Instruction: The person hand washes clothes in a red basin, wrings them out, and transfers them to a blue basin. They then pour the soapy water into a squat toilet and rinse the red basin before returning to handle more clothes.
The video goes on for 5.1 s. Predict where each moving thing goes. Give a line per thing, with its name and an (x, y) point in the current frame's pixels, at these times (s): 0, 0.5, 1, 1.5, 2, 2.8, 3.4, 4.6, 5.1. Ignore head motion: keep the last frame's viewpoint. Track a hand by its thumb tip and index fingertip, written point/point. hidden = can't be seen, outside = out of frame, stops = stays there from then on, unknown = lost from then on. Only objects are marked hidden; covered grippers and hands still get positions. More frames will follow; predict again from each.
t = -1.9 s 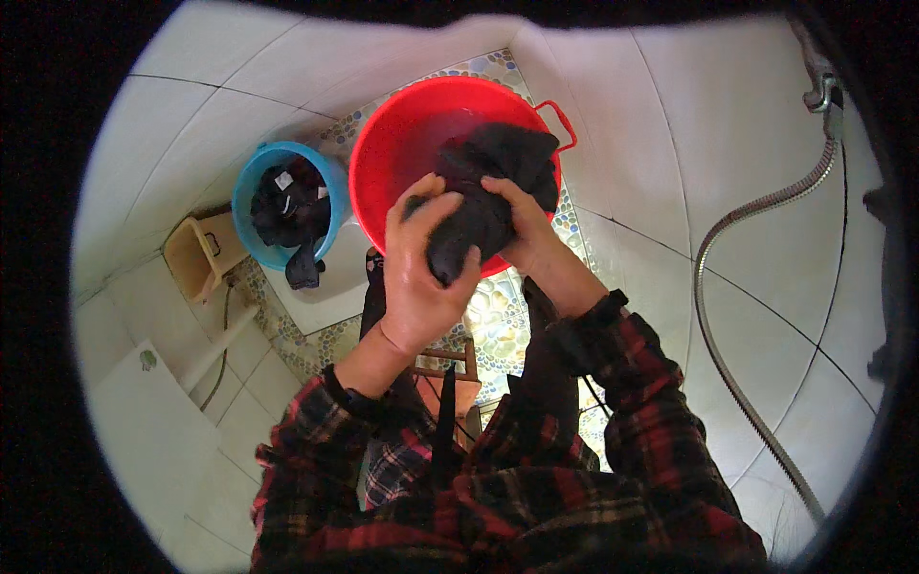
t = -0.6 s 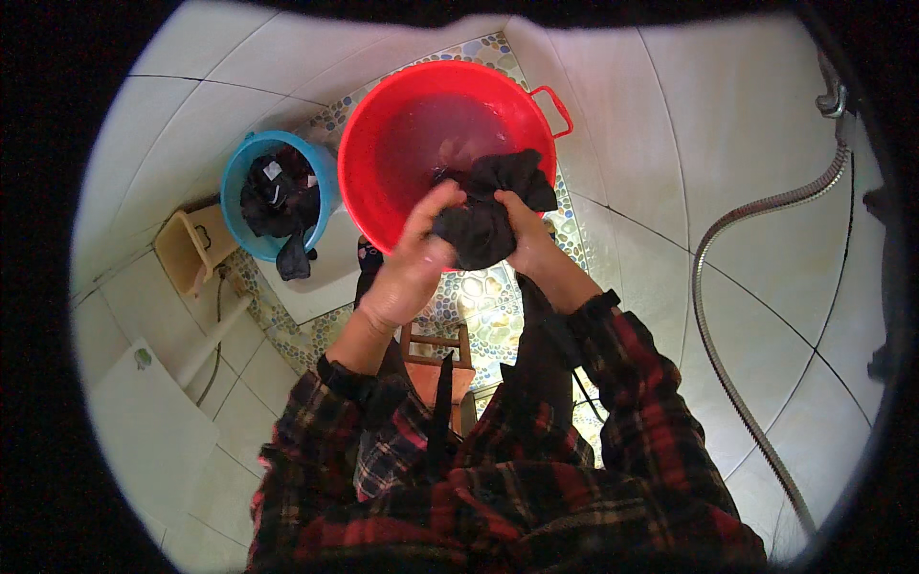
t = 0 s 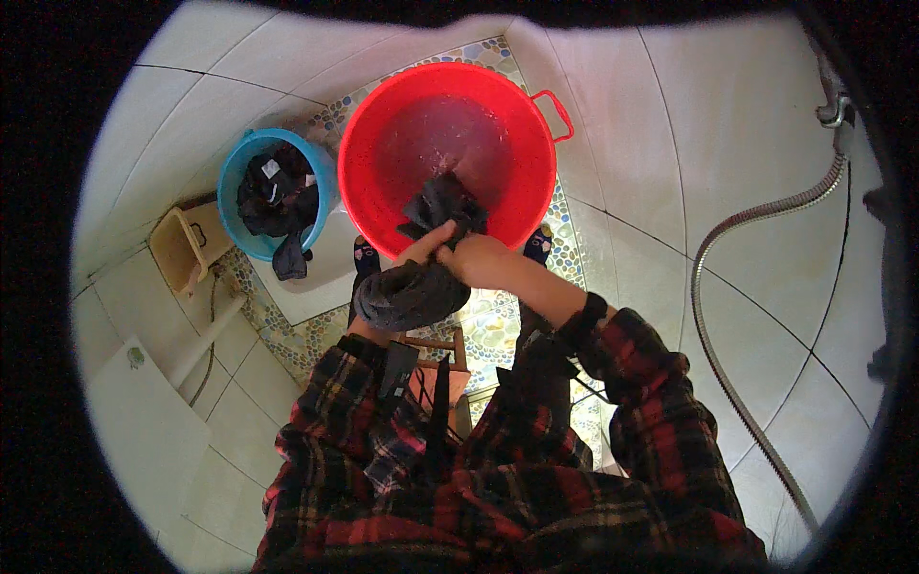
dark gray garment: (424, 265) (437, 265) (456, 227) (454, 267) (468, 257) (427, 265) (434, 277) (438, 291) (440, 289)
left hand: (444, 224)/(461, 225) (412, 252)/(449, 250) (464, 242)/(463, 233) (441, 239)/(494, 261) (496, 277)/(515, 265) (457, 239)/(441, 221) (452, 230)/(471, 242) (486, 250)/(467, 223) (472, 254)/(472, 228)
right hand: (440, 264)/(445, 260) (519, 224)/(466, 211) (460, 203)/(474, 185) (541, 205)/(493, 199) (484, 202)/(470, 209) (453, 241)/(452, 238) (524, 217)/(490, 202) (467, 200)/(480, 168) (533, 162)/(490, 157)

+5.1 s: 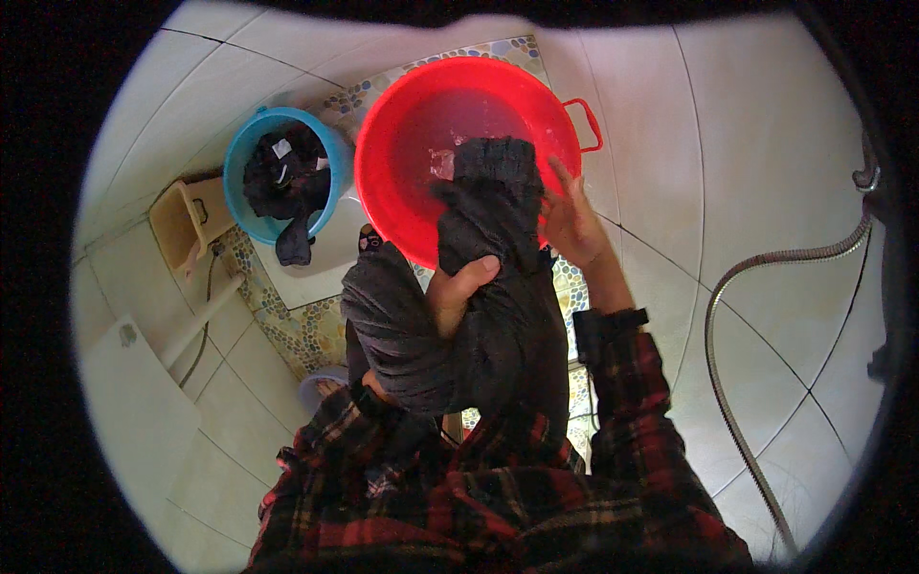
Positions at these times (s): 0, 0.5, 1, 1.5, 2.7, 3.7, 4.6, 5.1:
dark gray garment: (457, 294) (461, 276) (444, 289) (444, 306) (428, 290) (383, 201) (494, 185) (459, 184)
left hand: (495, 262)/(493, 233) (521, 263)/(505, 234) (494, 257)/(500, 247) (528, 268)/(520, 246) (476, 223)/(460, 207) (416, 151)/(406, 155) (372, 240)/(410, 220) (313, 202)/(333, 184)
right hand: (564, 173)/(518, 161) (475, 200)/(478, 171) (562, 149)/(518, 143) (486, 179)/(492, 179) (466, 189)/(470, 190) (427, 286)/(452, 202) (550, 147)/(526, 125) (541, 119)/(505, 106)

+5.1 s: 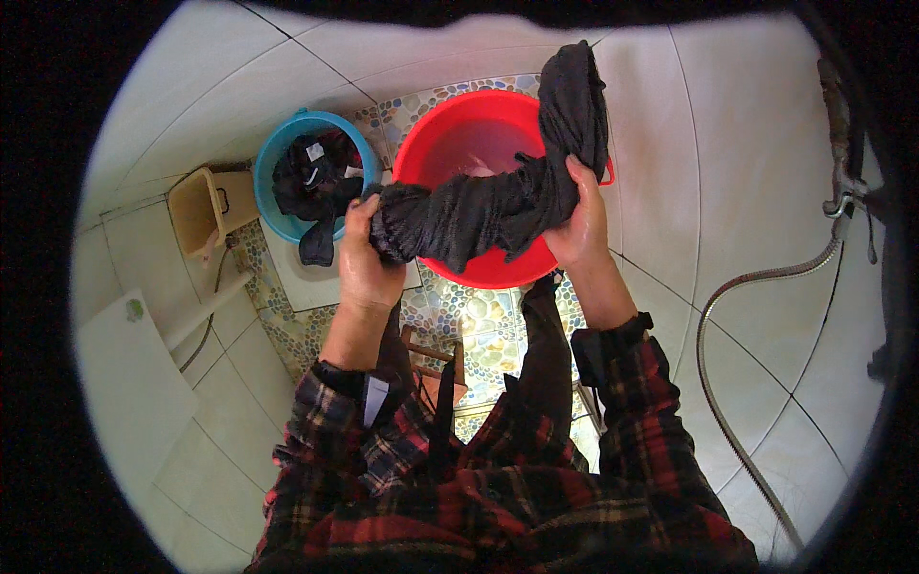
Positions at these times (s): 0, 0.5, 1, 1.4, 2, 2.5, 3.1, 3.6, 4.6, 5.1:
dark gray garment: (503, 201) (529, 177) (499, 181) (494, 176) (457, 214) (444, 195) (415, 203) (315, 184) stops
small off-white garment: (478, 168) (478, 168) (478, 168) (478, 168) (478, 168) (478, 168) (478, 168) (478, 168) (458, 153) (488, 177)
left hand: (372, 200)/(390, 187) (538, 341)/(531, 327) (564, 363)/(567, 349) (549, 343)/(557, 329) (440, 199)/(449, 188) (445, 202)/(432, 186) (408, 211)/(398, 198) (301, 192)/(276, 193) (405, 193)/(391, 183) (465, 164)/(485, 185)
right hand: (574, 155)/(544, 141) (543, 146)/(515, 151) (505, 174)/(494, 170) (503, 179)/(505, 166) (504, 255)/(493, 195) (561, 198)/(525, 200) (508, 194)/(489, 205) (522, 206)/(528, 198) (502, 223)/(495, 213) (504, 225)/(504, 190)

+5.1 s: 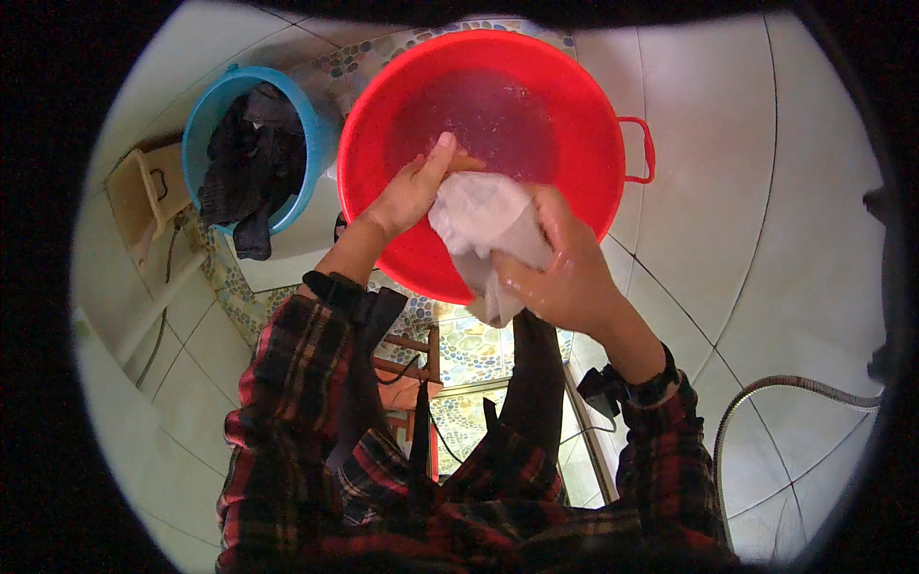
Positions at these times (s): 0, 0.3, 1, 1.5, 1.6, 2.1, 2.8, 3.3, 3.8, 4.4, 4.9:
small off-white garment: (488, 237) (496, 175) (446, 187) (472, 206) (465, 217) (449, 225) (470, 215) (455, 222) (441, 216) (236, 178) (256, 146)
left hand: (445, 138)/(474, 164) (429, 165)/(480, 183) (454, 195)/(466, 179) (485, 217)/(486, 182) (438, 188)/(478, 178) (441, 194)/(454, 197) (464, 188)/(462, 175) (436, 182)/(459, 205) (439, 200)/(453, 205) (204, 147)/(216, 140) (367, 154)/(354, 142)
right hand: (501, 252)/(505, 192) (531, 147)/(545, 133) (534, 221)/(520, 189) (504, 183)/(492, 158) (485, 199)/(480, 169) (430, 248)/(441, 213) (502, 179)/(490, 184) (448, 230)/(460, 214) (462, 203)/(468, 214) (471, 150)/(475, 135) (441, 168)/(437, 147)

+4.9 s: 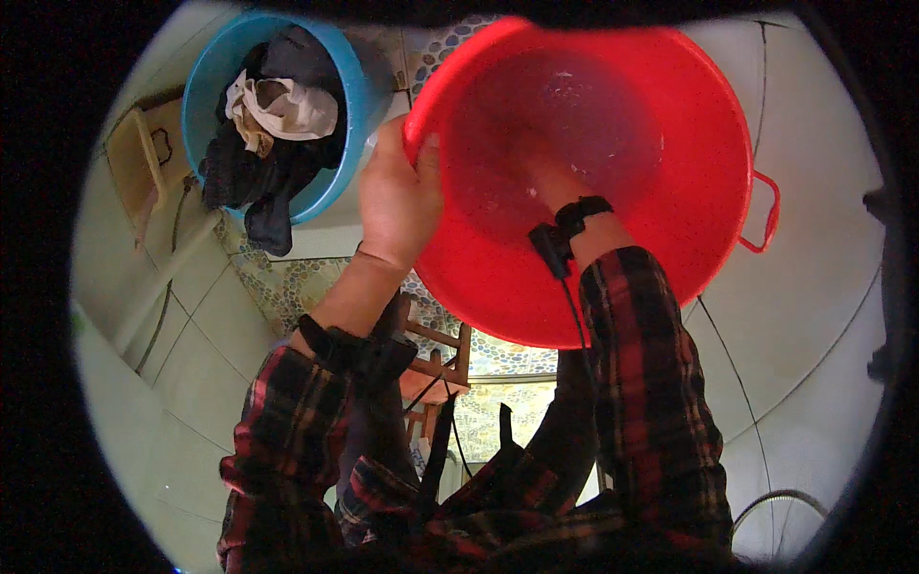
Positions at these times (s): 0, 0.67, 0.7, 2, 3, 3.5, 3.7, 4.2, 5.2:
dark gray garment: (256, 158) (256, 158) (256, 158) (256, 158) (256, 158) (256, 158) (256, 158) (256, 158) (223, 332)
small off-white garment: (280, 112) (280, 112) (280, 112) (280, 112) (280, 112) (280, 112) (280, 112) (280, 112) (227, 295)
blue plastic bucket: (280, 119) (280, 119) (280, 119) (280, 119) (280, 119) (280, 119) (280, 119) (285, 124) (235, 296)
left hand: (437, 143)/(419, 123) (429, 144)/(415, 126) (429, 144)/(415, 126) (432, 144)/(417, 124) (425, 134)/(405, 123) (438, 136)/(420, 125) (440, 136)/(431, 126) (313, 182)/(339, 176) (281, 344)/(282, 344)
right hand: (510, 157)/(508, 129) (539, 139)/(539, 126) (532, 135)/(532, 123) (536, 135)/(515, 132) (611, 131)/(595, 153) (608, 123)/(596, 158) (518, 56)/(478, 91) (369, 168)/(362, 143) (410, 158)/(401, 139)

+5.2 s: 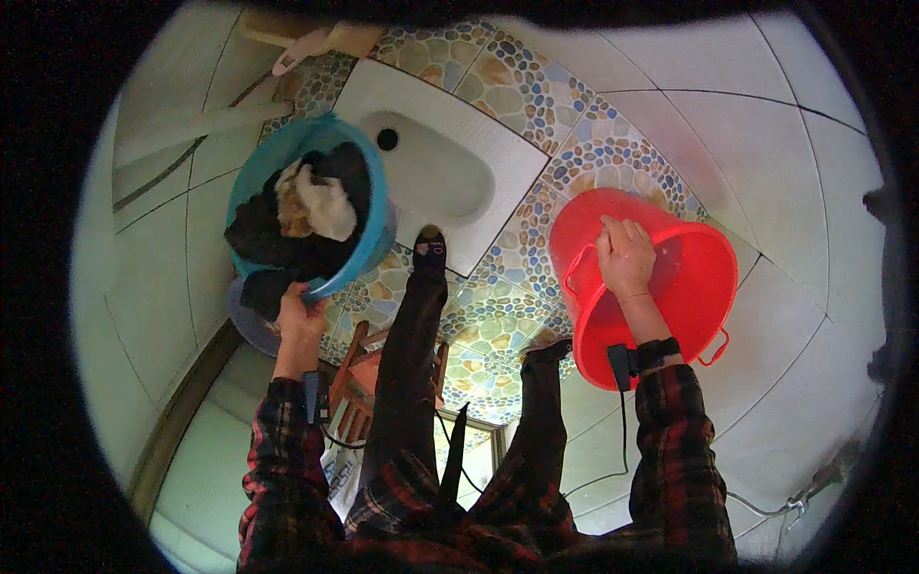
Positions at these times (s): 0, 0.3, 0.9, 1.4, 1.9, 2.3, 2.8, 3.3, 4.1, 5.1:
dark gray garment: (273, 237) (243, 278) (272, 295) (280, 306) stops
small off-white garment: (314, 202) (261, 241) (278, 267) (290, 273) stops
blue plastic bucket: (312, 208) (273, 245) (286, 260) stops
red plastic basin with handles: (646, 290) (646, 290) (646, 290) (646, 290) (646, 295) (645, 295) (644, 297) (601, 275) (547, 245) (510, 222)
left hand: (312, 286)/(310, 286) (286, 303)/(294, 303) (319, 311)/(325, 311) (574, 305)/(551, 260) (574, 284)/(575, 253) (574, 283)/(576, 253) (571, 280)/(568, 245) (485, 238)/(472, 220) (445, 265)/(448, 247) (443, 266)/(444, 249)
right hand: (605, 233)/(606, 219) (608, 233)/(609, 220) (635, 259)/(639, 244) (707, 340)/(708, 336) (697, 328)/(683, 315) (705, 332)/(690, 321) (691, 336)/(694, 326) (686, 340)/(688, 322) (628, 304)/(637, 277) (566, 242)/(577, 222)

